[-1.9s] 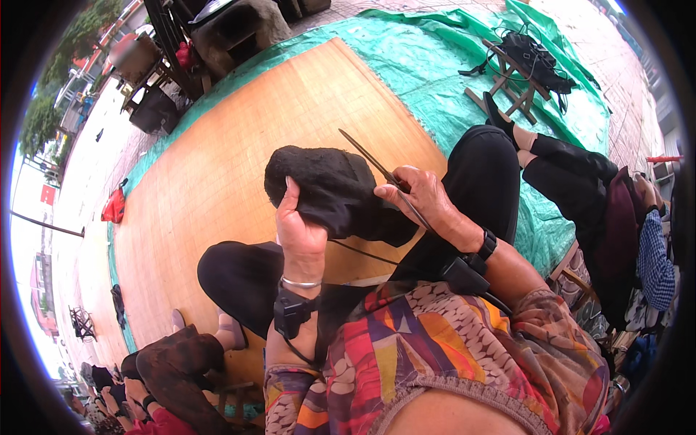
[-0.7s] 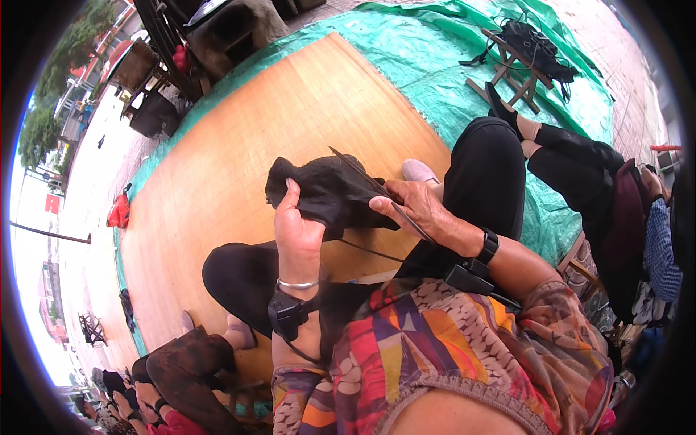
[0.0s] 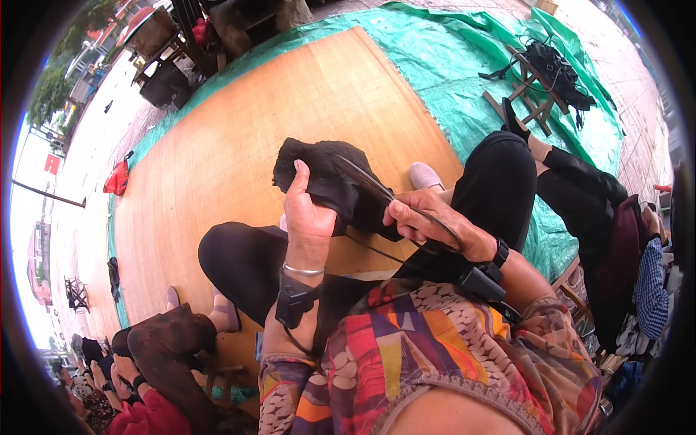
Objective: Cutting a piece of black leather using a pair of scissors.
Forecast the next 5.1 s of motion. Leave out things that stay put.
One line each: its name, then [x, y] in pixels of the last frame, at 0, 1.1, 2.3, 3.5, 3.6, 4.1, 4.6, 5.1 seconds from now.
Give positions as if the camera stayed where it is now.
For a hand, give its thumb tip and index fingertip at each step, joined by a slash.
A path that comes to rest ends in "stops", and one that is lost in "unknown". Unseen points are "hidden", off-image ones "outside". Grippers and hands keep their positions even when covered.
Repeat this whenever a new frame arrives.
large metal scissors: [391, 197] [387, 197] [400, 189] [385, 197] [385, 197] [384, 201] [387, 193] [411, 180]
right hand: [393, 200]/[395, 228] [397, 199]/[395, 225] [413, 196]/[397, 216] [394, 201]/[394, 226] [395, 204]/[391, 226] [392, 205]/[393, 230] [399, 196]/[395, 221] [417, 184]/[404, 203]

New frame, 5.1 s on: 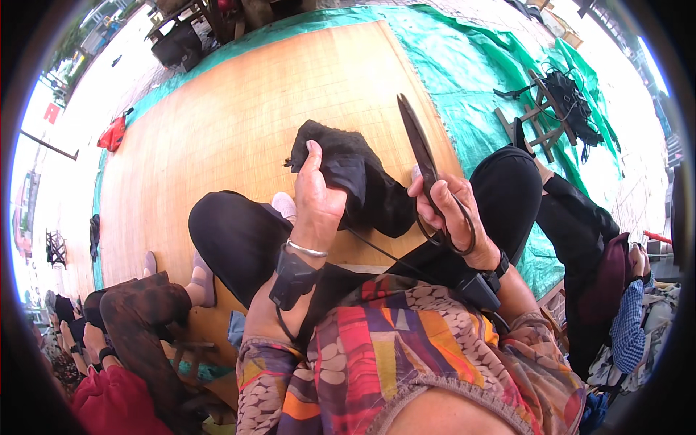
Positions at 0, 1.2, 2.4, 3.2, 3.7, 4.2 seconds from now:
large metal scissors: [430, 176] [419, 180] [408, 182] [413, 183] [421, 183] [400, 188]
left hand: [311, 139]/[325, 134] [323, 139]/[327, 133] [347, 146]/[341, 135] [324, 138]/[331, 132] [330, 140]/[339, 134] [333, 140]/[341, 135]
right hand: [436, 181]/[417, 198] [421, 189]/[406, 214] [418, 186]/[404, 213] [426, 184]/[408, 210] [431, 183]/[408, 209] [411, 190]/[399, 217]

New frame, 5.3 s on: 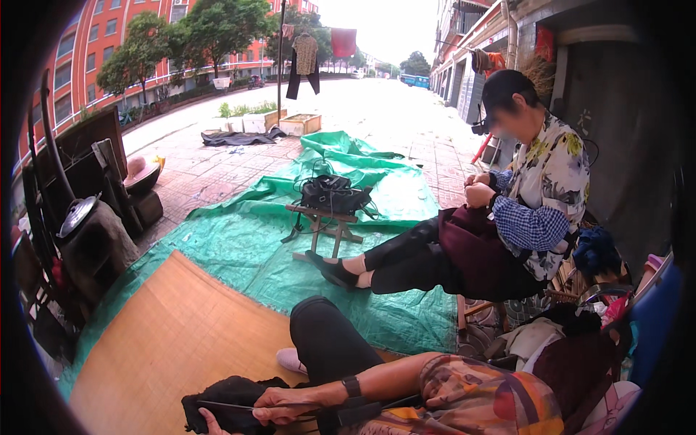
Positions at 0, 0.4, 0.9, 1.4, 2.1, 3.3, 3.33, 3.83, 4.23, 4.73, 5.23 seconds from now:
large metal scissors: [257, 409] [257, 408] [259, 387] [258, 398] [259, 403] [258, 402] [259, 403] [258, 402] [267, 381] stops
left hand: [199, 407]/[210, 404] [199, 408]/[196, 405] [204, 401]/[195, 395] [206, 400]/[201, 392] [205, 399]/[204, 390] [191, 403]/[196, 390] [193, 403]/[197, 391] [196, 403]/[200, 391] [194, 404]/[196, 392] [193, 405]/[199, 391] [202, 402]/[208, 389]
right hand: [256, 412]/[274, 424] [257, 410]/[277, 426] [263, 382]/[273, 402] [263, 394]/[278, 412] [264, 404]/[280, 417] [265, 406]/[282, 416] [264, 406]/[283, 416] [263, 404]/[281, 415] [268, 383]/[273, 399] [265, 402]/[277, 390] [264, 401]/[270, 381]

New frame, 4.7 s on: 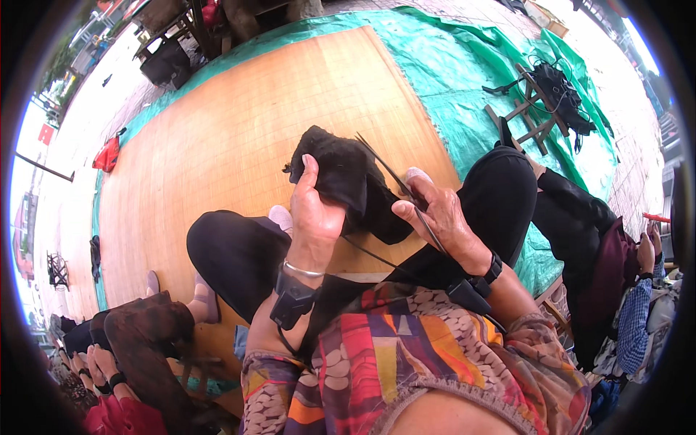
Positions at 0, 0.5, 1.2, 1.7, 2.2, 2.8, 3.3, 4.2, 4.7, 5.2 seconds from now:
black leather piece: [348, 181] [357, 186] [366, 193] [369, 196] [351, 193] [346, 193] [338, 209] [323, 210] [327, 197] [320, 193]
large metal scissors: [406, 189] [405, 185] [407, 189] [397, 196] [337, 193] [326, 193] [350, 185] [357, 182] [359, 168] [324, 142]
left hand: [306, 154]/[326, 143] [321, 157]/[340, 148] [337, 160]/[349, 152] [356, 166]/[362, 155] [306, 147]/[309, 139] [290, 152]/[298, 144] [316, 147]/[323, 147] [325, 144]/[332, 148] [322, 135]/[332, 139] [278, 113]/[293, 119]
right hand: [396, 205]/[411, 201] [389, 202]/[414, 187] [389, 206]/[415, 191] [381, 220]/[408, 208] [454, 178]/[462, 160] [475, 223]/[478, 223] [497, 159]/[500, 159] [521, 178]/[523, 178] [520, 175]/[521, 174] [486, 121]/[486, 120]

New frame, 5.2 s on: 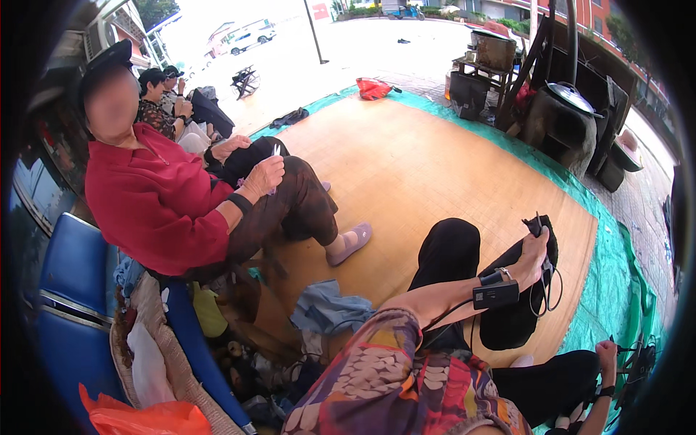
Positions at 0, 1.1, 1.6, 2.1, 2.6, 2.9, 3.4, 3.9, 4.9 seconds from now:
black leather piece: [513, 285] [515, 249] [514, 240] [521, 241] [527, 246] [527, 247] [528, 248] [529, 245] [525, 255]
large metal scissors: [545, 264] [540, 230] [533, 231] [544, 235] [548, 239] [550, 238] [551, 239] [551, 235] [551, 247]
left hand: [545, 224]/[545, 235] [529, 194]/[531, 203] [525, 196]/[527, 202] [538, 197]/[541, 207] [543, 198]/[547, 209] [545, 199]/[548, 208] [547, 199]/[550, 209] [546, 196]/[548, 206] [550, 211]/[549, 221]
right hand: [599, 350]/[600, 349] [465, 341]/[460, 336] [474, 323]/[473, 330] [466, 324]/[463, 330] [460, 323]/[458, 329] [459, 323]/[456, 329] [457, 325]/[454, 331] [455, 326]/[452, 331] [443, 328]/[440, 333]

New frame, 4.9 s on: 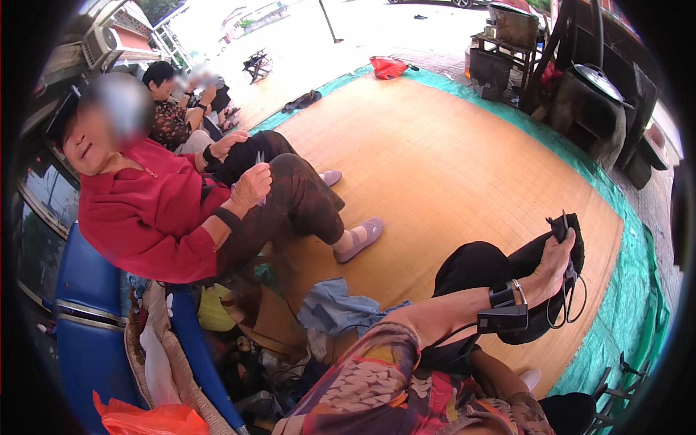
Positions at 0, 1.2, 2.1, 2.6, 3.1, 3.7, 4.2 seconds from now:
black leather piece: [538, 277] [546, 279] [553, 300] [565, 313] [567, 315] [565, 322] [564, 322]
large metal scissors: [569, 272] [568, 270] [628, 323] [616, 332] [596, 324] [587, 321] [586, 324]
left hand: [573, 228]/[571, 240] [571, 224]/[568, 230] [578, 236]/[587, 247] [585, 270]/[591, 268] [584, 271]/[588, 267] [586, 283]/[589, 280] [585, 284]/[588, 280]
right hand: [448, 334]/[445, 338] [553, 315]/[574, 292] [614, 329]/[631, 314] [614, 344]/[607, 329] [575, 340]/[593, 326] [566, 333]/[590, 324] [568, 331]/[584, 328]

